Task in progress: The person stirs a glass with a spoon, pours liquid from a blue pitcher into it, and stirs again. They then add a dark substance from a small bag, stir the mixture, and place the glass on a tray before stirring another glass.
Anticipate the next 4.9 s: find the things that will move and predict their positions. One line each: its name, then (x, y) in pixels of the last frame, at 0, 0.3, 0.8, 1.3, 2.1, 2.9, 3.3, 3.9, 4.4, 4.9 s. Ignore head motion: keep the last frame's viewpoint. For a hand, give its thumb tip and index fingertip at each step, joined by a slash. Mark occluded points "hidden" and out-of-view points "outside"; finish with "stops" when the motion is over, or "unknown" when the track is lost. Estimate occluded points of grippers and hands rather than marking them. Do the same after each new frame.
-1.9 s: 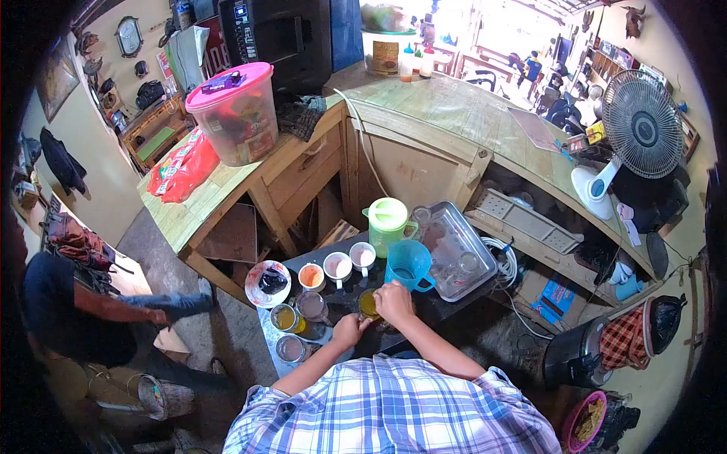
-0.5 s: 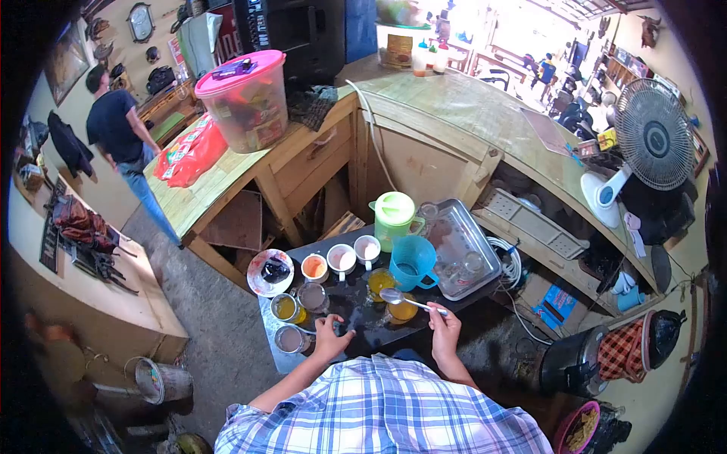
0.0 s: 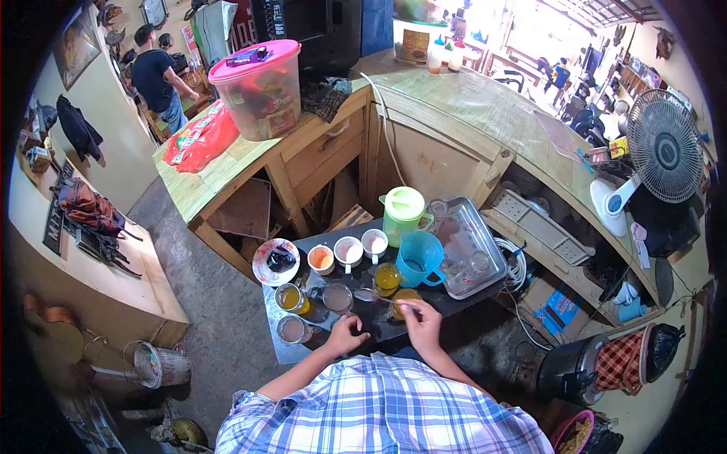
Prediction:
metal spoon: (382, 299) (364, 309) hidden hidden hidden hidden hidden (368, 284) (366, 286) hidden
glass mug of brown drink: (337, 299) (359, 312) (359, 311) (359, 310) (358, 310) (358, 311) (357, 311) (357, 301) (357, 299) (351, 296)
left hand: (367, 337)/(357, 330) (364, 349)/(348, 347) (358, 330)/(344, 318) (361, 326)/(345, 316) (362, 326)/(346, 315) (361, 326)/(345, 315) (361, 325)/(345, 314) (361, 318)/(344, 308) (362, 317)/(345, 307) (355, 313)/(338, 305)
right hand: (403, 306)/(401, 302) (367, 317)/(367, 314) (365, 311)/(366, 310) (364, 307)/(366, 307) (364, 306)/(366, 306) (365, 304)/(365, 303) (363, 304)/(364, 302) (363, 298)/(364, 296) (364, 295)/(365, 294) (358, 293)/(358, 292)

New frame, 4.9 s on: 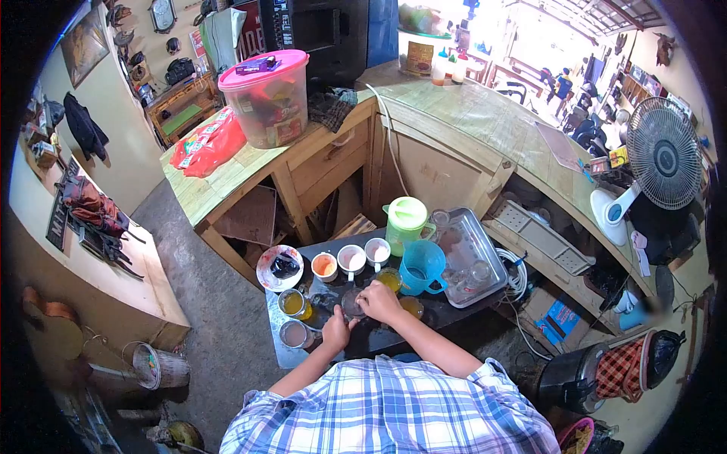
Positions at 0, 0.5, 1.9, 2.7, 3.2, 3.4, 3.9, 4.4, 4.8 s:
metal spoon: hidden hidden hidden hidden (362, 284) (366, 280) (385, 292) (384, 302) (361, 325)
glass mug of brown drink: (295, 334) (295, 334) (295, 334) (295, 334) (295, 334) (295, 334) (294, 335) (315, 338) (359, 327)
left hand: (357, 320)/(340, 312) (358, 315)/(340, 307) (359, 309)/(340, 299) (360, 308)/(341, 300) (362, 311)/(342, 299) (356, 320)/(335, 299) (305, 339)/(268, 316) (326, 352)/(299, 328) (360, 342)/(346, 316)
right hand: (361, 300)/(361, 299) (358, 295)/(360, 294) (358, 284)/(361, 284) (358, 282)/(363, 282) (363, 285)/(364, 286) (372, 280)/(370, 277) (402, 296)/(400, 293) (403, 300)/(398, 297) (371, 330)/(367, 325)

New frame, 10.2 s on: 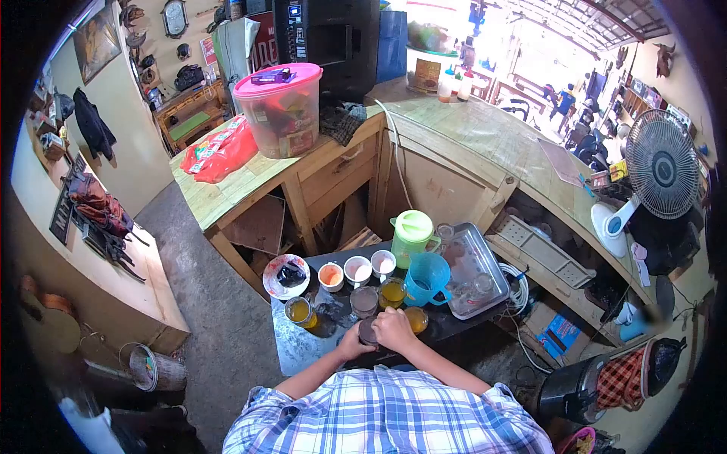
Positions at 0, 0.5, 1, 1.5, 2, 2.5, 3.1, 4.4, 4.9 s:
glass mug of yellow drink: (300, 312) (300, 312) (300, 312) (308, 316) (330, 323) stops
left hand: (377, 349)/(372, 321) (370, 350)/(362, 326) (315, 329)/(279, 320) (326, 327)/(303, 312) (347, 339)/(329, 318) stops
right hand: (373, 329)/(375, 327) (375, 327)/(377, 327) (378, 326)/(377, 326) (376, 328)/(379, 328) (376, 328)/(377, 329) (377, 329)/(377, 330) (377, 327)/(377, 328) (332, 321)/(334, 319) (333, 322)/(335, 320)

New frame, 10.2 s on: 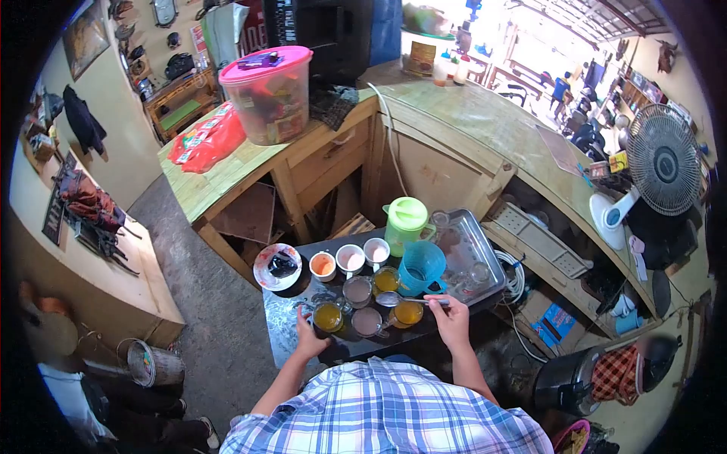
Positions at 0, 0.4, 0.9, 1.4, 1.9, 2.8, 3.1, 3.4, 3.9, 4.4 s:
metal spoon: (407, 300) (412, 310) hidden hidden hidden (431, 304) (430, 303) (427, 310) (429, 305) hidden
glass mug of orange drink: (407, 312) (407, 312) (412, 310) (426, 310) stops
left hand: (331, 337)/(310, 312) (372, 329)/(370, 308) (402, 318)/(401, 288) (423, 323)/(411, 293) (425, 330)/(407, 317) stops
right hand: (431, 300)/(427, 298) (416, 314)/(415, 312) (418, 310)/(419, 310) (431, 308)/(433, 309) (433, 305)/(433, 305) (433, 304)/(435, 304) (432, 305)/(434, 305) (431, 307)/(433, 307) (431, 304)/(432, 305) (433, 301)/(433, 301)

